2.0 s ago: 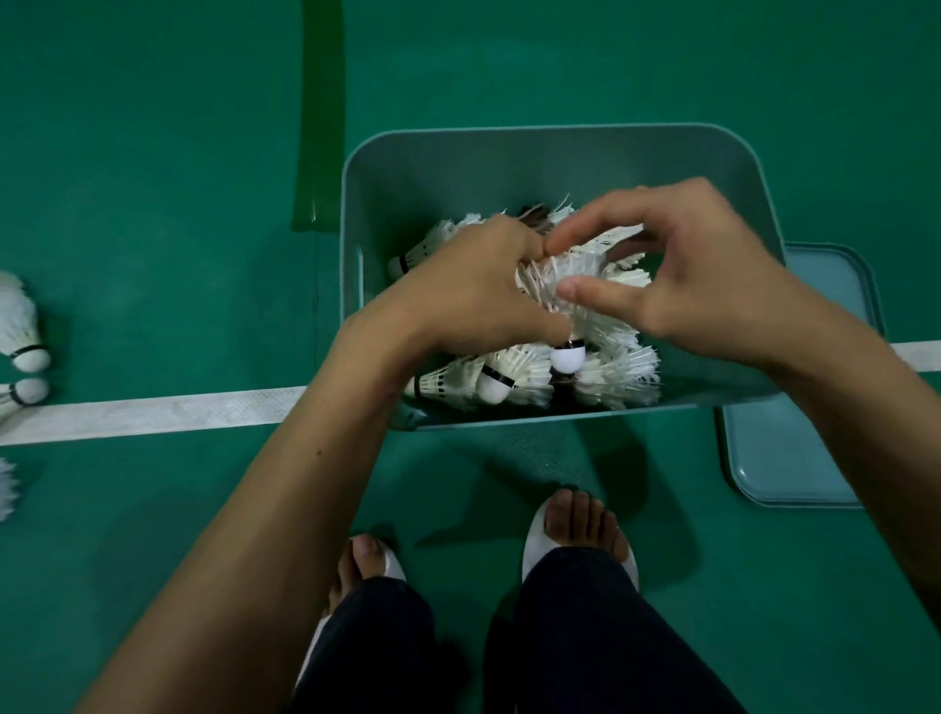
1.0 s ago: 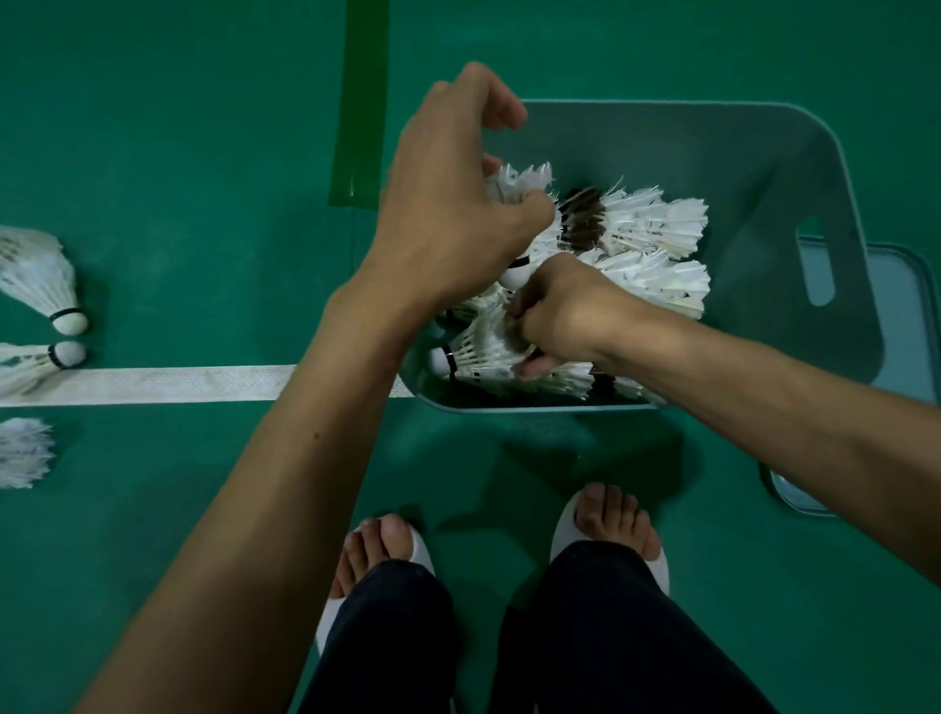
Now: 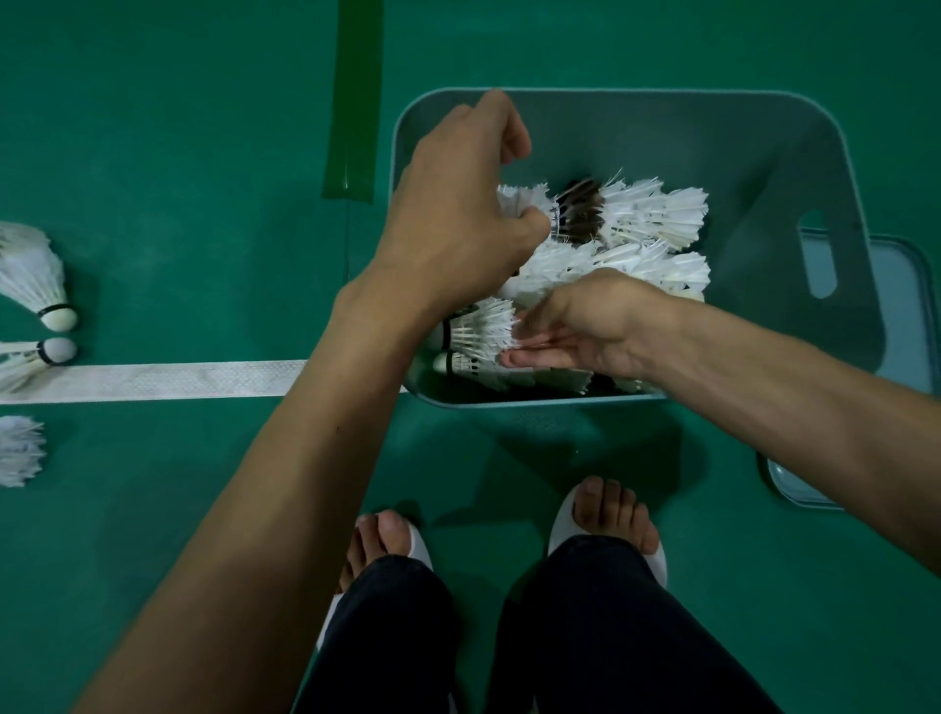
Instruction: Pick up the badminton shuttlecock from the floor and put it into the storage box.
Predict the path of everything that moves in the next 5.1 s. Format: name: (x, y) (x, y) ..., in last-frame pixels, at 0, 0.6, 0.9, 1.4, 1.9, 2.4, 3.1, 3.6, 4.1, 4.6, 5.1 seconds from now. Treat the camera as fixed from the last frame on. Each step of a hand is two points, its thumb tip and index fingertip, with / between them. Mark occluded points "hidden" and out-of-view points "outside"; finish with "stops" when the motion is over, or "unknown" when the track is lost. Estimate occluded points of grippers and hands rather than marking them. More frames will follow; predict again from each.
white feather shuttlecock: (523, 209) (511, 296) (530, 300) (595, 339) (582, 328) (537, 329) (525, 331) (521, 334) hidden hidden hidden
white feather shuttlecock: (34, 280) (34, 280) (34, 280) (34, 280) (34, 280) (34, 280) (34, 280) (34, 280) (34, 280) (34, 280) (57, 311)
white feather shuttlecock: (18, 449) (18, 449) (18, 449) (18, 449) (18, 449) (18, 449) (18, 449) (18, 449) (18, 449) (18, 449) (29, 429)
left hand: (537, 208)/(523, 159) (559, 266)/(551, 176) (580, 315)/(585, 196) (482, 271)/(518, 266) (470, 319)/(488, 309) (451, 318)/(475, 320) (464, 309)/(463, 276) (464, 305)/(465, 287) (454, 218)/(459, 178) (42, 386)/outside outside
right hand: (520, 347)/(517, 330) (595, 277)/(608, 258) (569, 315)/(566, 291) (618, 328)/(632, 329) (608, 325)/(612, 325) (563, 330)/(563, 324) (530, 331)/(531, 326) (527, 336)/(546, 341) (502, 167)/(529, 176) (81, 352)/(113, 325) (27, 316)/(9, 277)

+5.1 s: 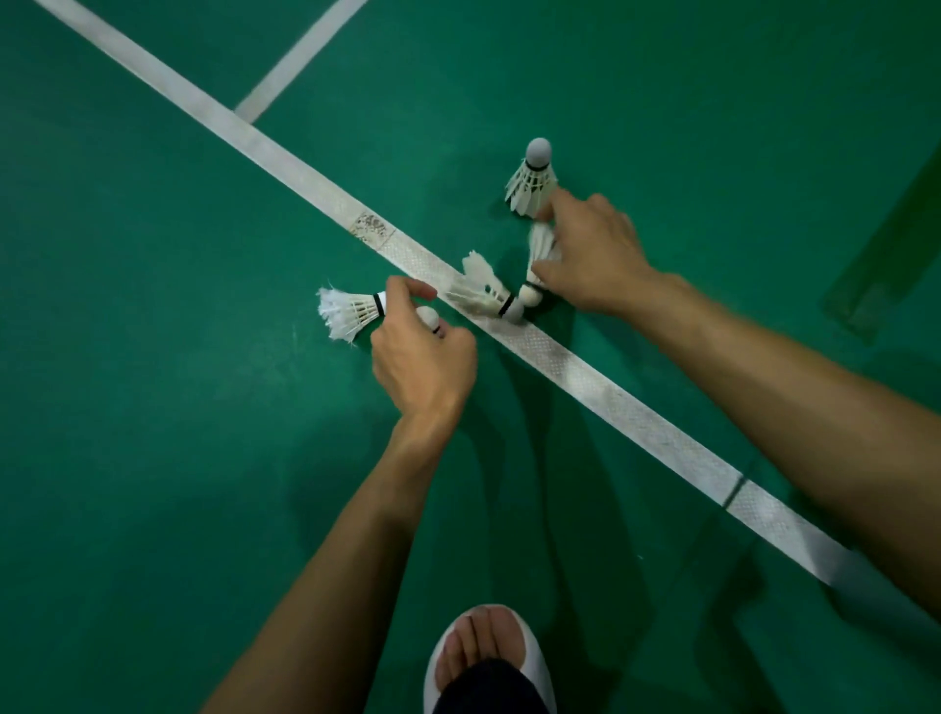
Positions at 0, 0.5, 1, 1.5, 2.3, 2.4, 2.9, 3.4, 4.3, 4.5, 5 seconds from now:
white feather shuttlecock: (541, 262) (752, 282) outside outside outside outside outside hidden hidden hidden hidden
white feather shuttlecock: (485, 291) (638, 279) outside outside outside outside outside outside hidden hidden hidden
white feather shuttlecock: (437, 327) (616, 267) outside outside outside outside outside outside outside outside outside
left hand: (436, 328)/(425, 293) (672, 255)/(635, 278) outside outside outside outside outside outside outside outside outside
right hand: (543, 264)/(548, 223) (777, 230)/(795, 211) outside outside outside outside outside outside outside outside outside

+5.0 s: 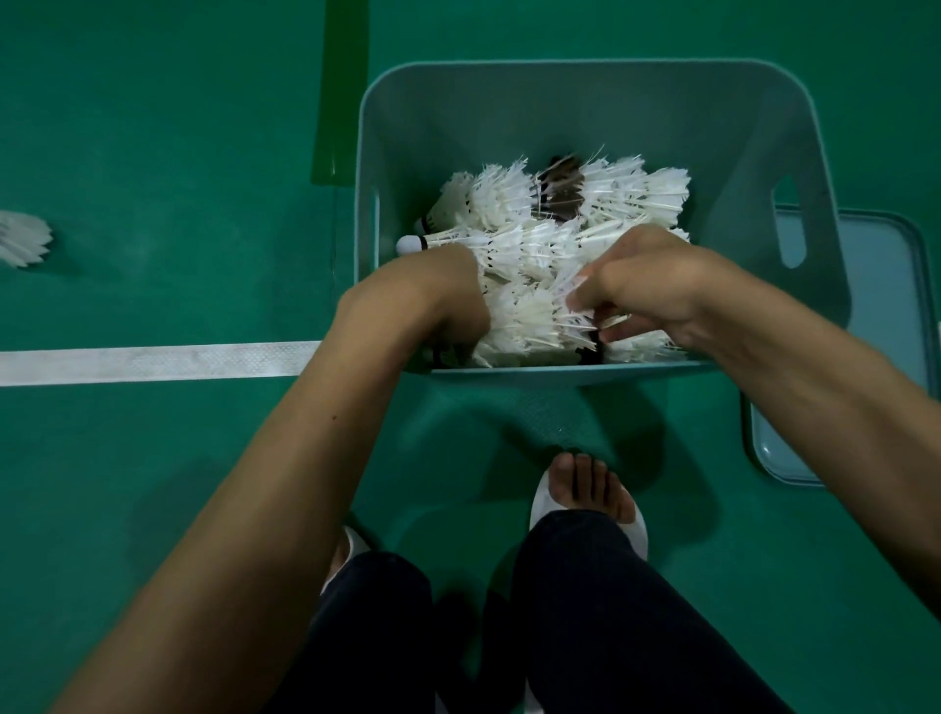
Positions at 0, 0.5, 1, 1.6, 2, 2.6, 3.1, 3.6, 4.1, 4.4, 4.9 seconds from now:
white feather shuttlecock: (19, 237) (19, 237) (19, 237) (19, 237) (19, 237) (21, 255) (125, 200) (691, 43) (741, 192) (660, 291) (632, 310)
white feather shuttlecock: outside outside outside outside outside outside outside (523, 87) (609, 202) (554, 196) (535, 200)
left hand: (454, 334)/(454, 323) (487, 318)/(472, 285) (449, 293)/(467, 276) (352, 194)/(349, 165) (38, 351)/(24, 333) outside outside (467, 106)/(452, 70) (569, 250)/(558, 217) (560, 254)/(533, 246) (545, 258)/(514, 246)
right hand: (572, 311)/(578, 301) (597, 307)/(606, 309) (588, 312)/(596, 314) (413, 80)/(458, 151) (30, 269)/(92, 275) outside (65, 224)/(84, 189) (644, 24)/(706, 57) (775, 170)/(785, 200) (671, 255)/(683, 261) (672, 290)/(679, 318)

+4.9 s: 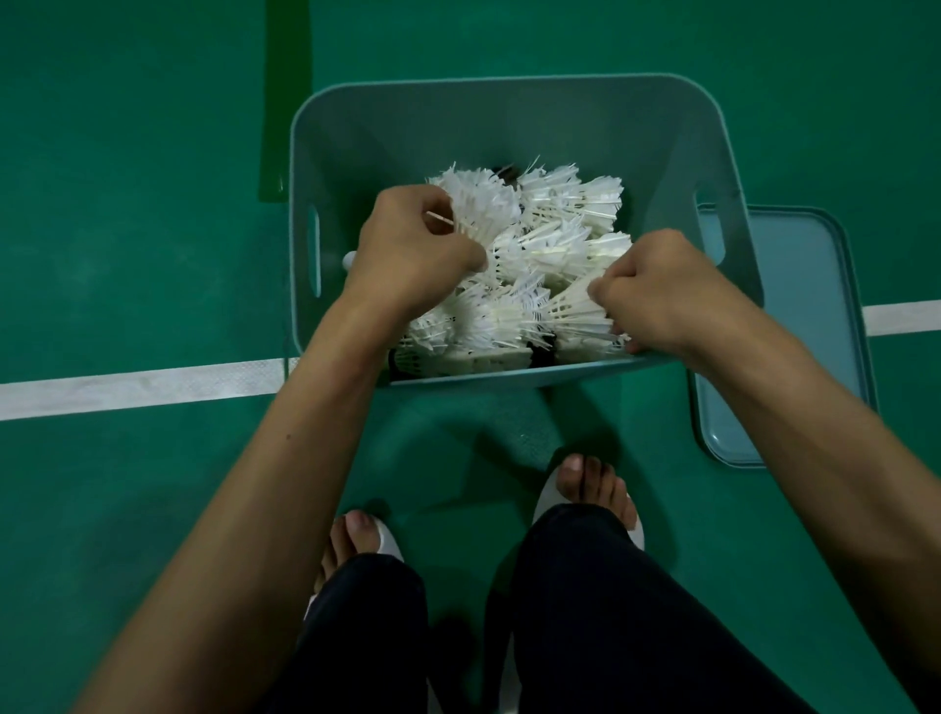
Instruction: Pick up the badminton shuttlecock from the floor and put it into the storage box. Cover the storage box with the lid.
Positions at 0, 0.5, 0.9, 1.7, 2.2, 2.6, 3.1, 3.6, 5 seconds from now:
white feather shuttlecock: (578, 311) (563, 314) (552, 310) hidden hidden hidden hidden hidden hidden
white feather shuttlecock: (473, 210) (475, 217) (523, 234) (636, 295) (588, 311) (599, 299) hidden hidden hidden
gray-blue plastic box lid: (779, 336) (779, 336) (779, 336) (779, 336) (779, 336) (779, 336) (779, 336) (756, 334) (532, 231)
left hand: (485, 266)/(458, 255) (503, 266)/(474, 248) (511, 282)/(500, 256) (569, 329)/(588, 276) (561, 315)/(558, 293) (567, 295)/(559, 284) (902, 261)/(903, 226) (743, 487)/(743, 389) (316, 259)/(297, 254)
right hand: (609, 290)/(619, 316) (581, 307)/(588, 317) (564, 296)/(575, 297) (643, 290)/(662, 278) (594, 311)/(594, 308) (611, 271)/(627, 261) (906, 245)/(905, 229) (825, 444)/(873, 449) (715, 191)/(735, 181)

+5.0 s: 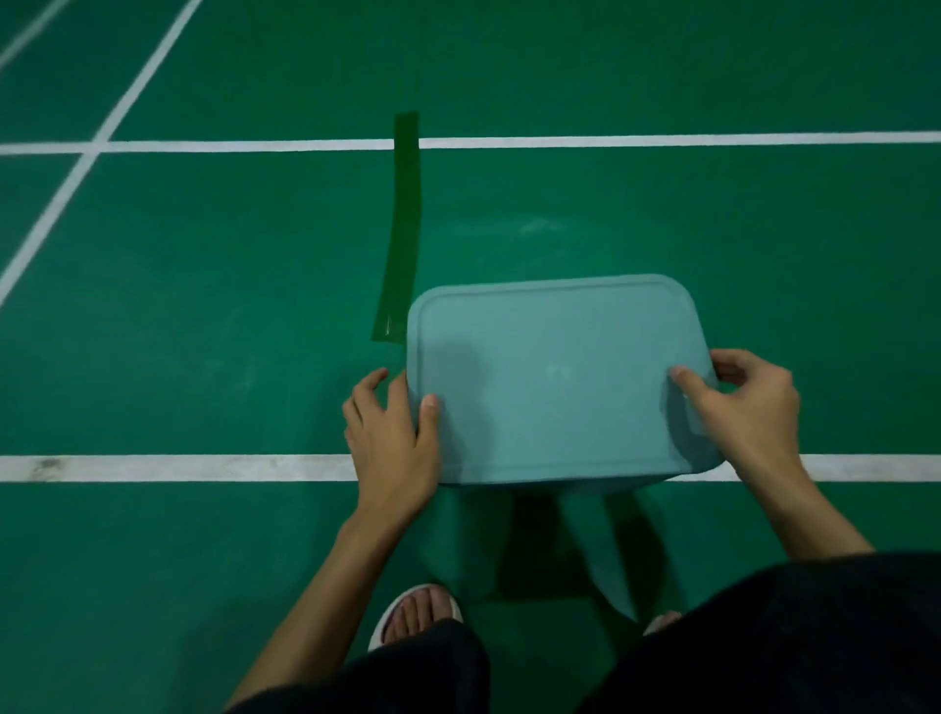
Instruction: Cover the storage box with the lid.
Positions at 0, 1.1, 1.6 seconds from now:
gray-blue plastic box lid: (562, 378) (542, 364) (556, 377)
left hand: (429, 397)/(411, 389) (394, 369)/(411, 353) (415, 392)/(425, 368)
right hand: (677, 370)/(694, 362) (679, 356)/(678, 337) (693, 378)/(698, 354)

